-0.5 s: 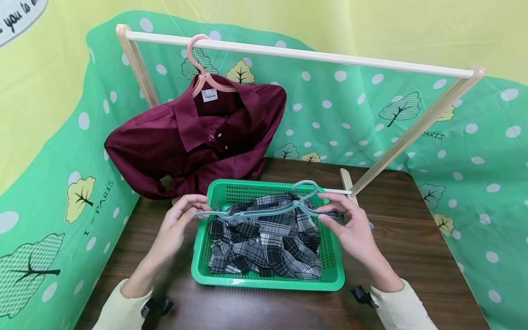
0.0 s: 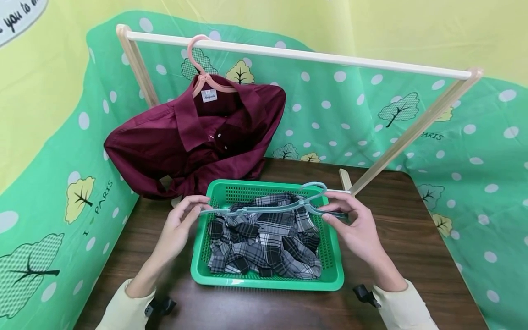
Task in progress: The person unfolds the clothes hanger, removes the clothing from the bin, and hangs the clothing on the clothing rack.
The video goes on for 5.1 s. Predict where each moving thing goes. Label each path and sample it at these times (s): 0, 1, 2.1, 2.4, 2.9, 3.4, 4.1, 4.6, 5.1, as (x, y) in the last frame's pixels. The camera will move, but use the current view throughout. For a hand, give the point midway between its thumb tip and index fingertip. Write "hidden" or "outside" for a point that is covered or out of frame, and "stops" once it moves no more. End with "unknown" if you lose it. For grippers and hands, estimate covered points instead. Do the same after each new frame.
light blue folding hanger: (303, 204) (316, 198) (329, 195) (327, 199) (300, 207) (279, 209) (277, 214) stops
left hand: (209, 203) (240, 223) (226, 209) (223, 202) (248, 213) (273, 229) (267, 213) (271, 222) (267, 217)
right hand: (333, 205) (338, 204) (352, 203) (354, 205) (328, 211) (310, 213) stops

